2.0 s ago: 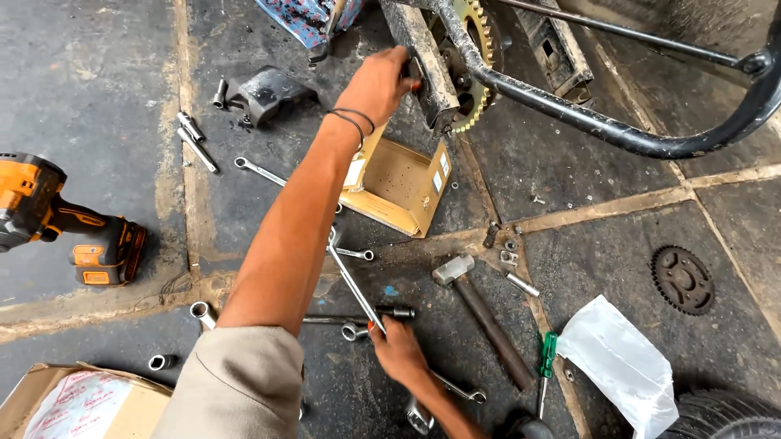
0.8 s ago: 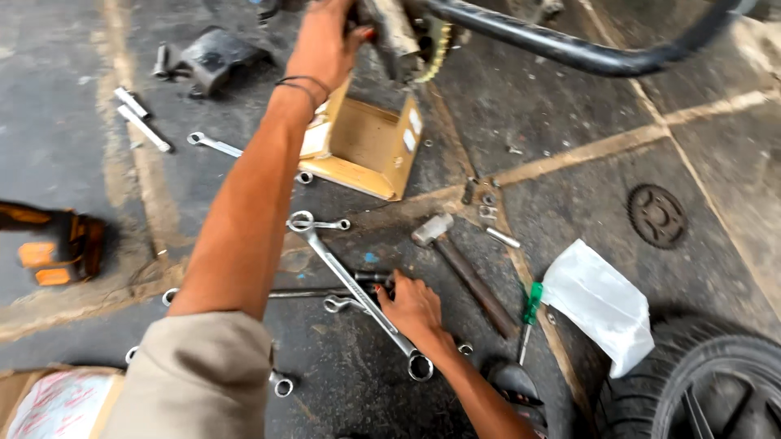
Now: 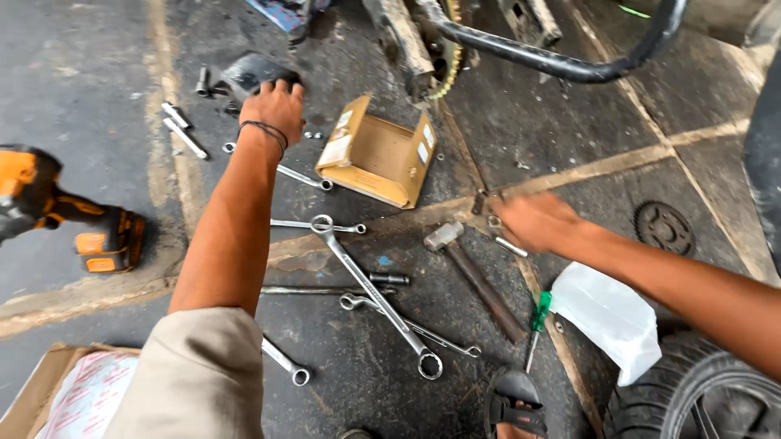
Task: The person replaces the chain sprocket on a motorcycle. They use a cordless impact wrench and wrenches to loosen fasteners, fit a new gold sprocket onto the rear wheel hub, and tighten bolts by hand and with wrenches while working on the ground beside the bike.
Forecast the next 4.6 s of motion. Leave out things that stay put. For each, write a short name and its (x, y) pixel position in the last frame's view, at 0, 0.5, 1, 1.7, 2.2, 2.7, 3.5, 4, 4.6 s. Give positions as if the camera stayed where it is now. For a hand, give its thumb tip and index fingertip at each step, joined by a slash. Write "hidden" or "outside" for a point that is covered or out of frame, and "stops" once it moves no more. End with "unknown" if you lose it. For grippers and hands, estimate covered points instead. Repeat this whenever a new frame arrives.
small yellow cardboard box: (377, 154) (377, 154) (377, 154) (377, 154) (377, 154) (368, 146) (394, 205) (495, 228) (587, 72)
left hand: (302, 125)/(295, 92) (248, 160)/(248, 157) (232, 228)/(225, 216) (277, 227)/(280, 207) (279, 195)/(290, 170) (298, 196)/(289, 145) (354, 188)/(359, 172) (296, 218)/(274, 188) (293, 206)/(280, 184)
right hand: (505, 229)/(509, 216) (494, 285)/(479, 275) (467, 284)/(460, 267) (462, 239)/(455, 225) (407, 203)/(392, 155) (445, 155)/(435, 147) (443, 196)/(450, 145) (520, 177)/(510, 191) (474, 273)/(467, 252)

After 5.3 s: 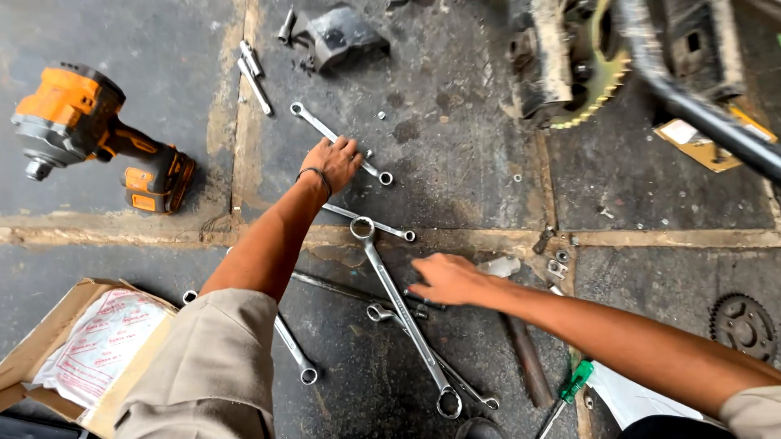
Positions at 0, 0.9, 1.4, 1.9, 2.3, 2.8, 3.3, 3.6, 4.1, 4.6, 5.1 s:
large double-ended ring wrench: (405, 315) (471, 309) (491, 318) (504, 333) (505, 333) (514, 347) stops
medium double-ended ring wrench: (340, 144) (338, 166) (413, 347) (409, 400) stops
long steel axle rod: (348, 290) (348, 290) (348, 290) (348, 290) (353, 290) (375, 194) (419, 49) (417, 34) (443, 41) (433, 77) (445, 98)
left hand: (346, 166)/(356, 154) (350, 168)/(364, 160) (432, 330)/(434, 318) (279, 253)/(281, 238) (271, 259)/(278, 252) (333, 128)/(337, 127) outside outside outside outside/(263, 19) (239, 20)/(272, 60)
right hand: (414, 288)/(424, 269) (461, 278)/(467, 277) (498, 279)/(512, 272) (509, 315)/(516, 298) (511, 317)/(516, 298) (503, 320)/(509, 302) (514, 322)/(517, 308) (517, 322)/(510, 301) (515, 319)/(511, 297) stops

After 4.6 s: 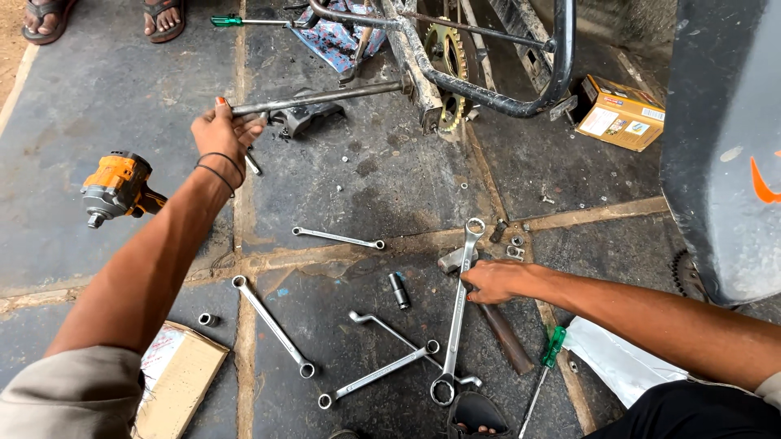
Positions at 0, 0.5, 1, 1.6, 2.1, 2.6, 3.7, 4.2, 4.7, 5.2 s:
left hand: (215, 94)/(233, 104) (215, 106)/(243, 129) (292, 208)/(281, 203) (409, 114)/(400, 82) (398, 91)/(395, 80) (392, 96)/(381, 87) (391, 95)/(386, 85) (403, 96)/(391, 73) (399, 108)/(389, 78) (398, 98)/(389, 77)

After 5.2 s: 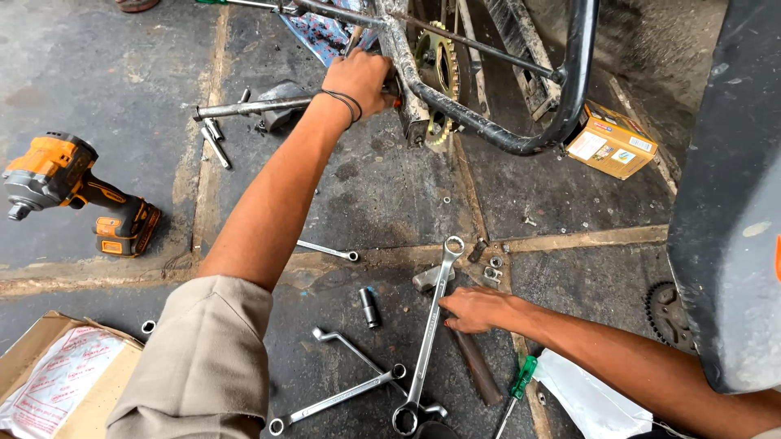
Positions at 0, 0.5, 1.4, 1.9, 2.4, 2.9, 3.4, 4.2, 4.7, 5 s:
gold rear sprocket: (439, 83) (439, 83) (439, 83) (439, 83) (430, 80) (419, 83) (425, 78) (431, 80) (447, 94) (445, 98)
left hand: (387, 100)/(380, 76) (391, 98)/(383, 80) (382, 101)/(375, 87) (392, 104)/(381, 81) (392, 102)/(384, 80) (389, 104)/(384, 82) (388, 101)/(385, 85) (386, 101)/(385, 86) (402, 119)/(393, 101) (397, 118)/(397, 110)
right hand: (449, 324)/(444, 307) (442, 322)/(444, 309) (447, 326)/(451, 314) (439, 176)/(463, 163) (460, 104)/(484, 96) (451, 106)/(466, 92) (437, 109)/(481, 95) (440, 119)/(479, 105) (443, 128)/(476, 125) (446, 131)/(478, 122)

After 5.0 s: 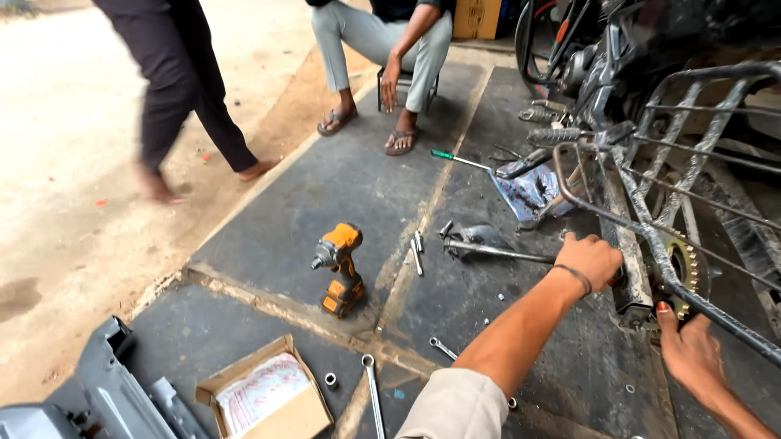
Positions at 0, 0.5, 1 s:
right hand: (663, 305)/(704, 307) (659, 310)/(695, 315) (665, 320)/(732, 315)

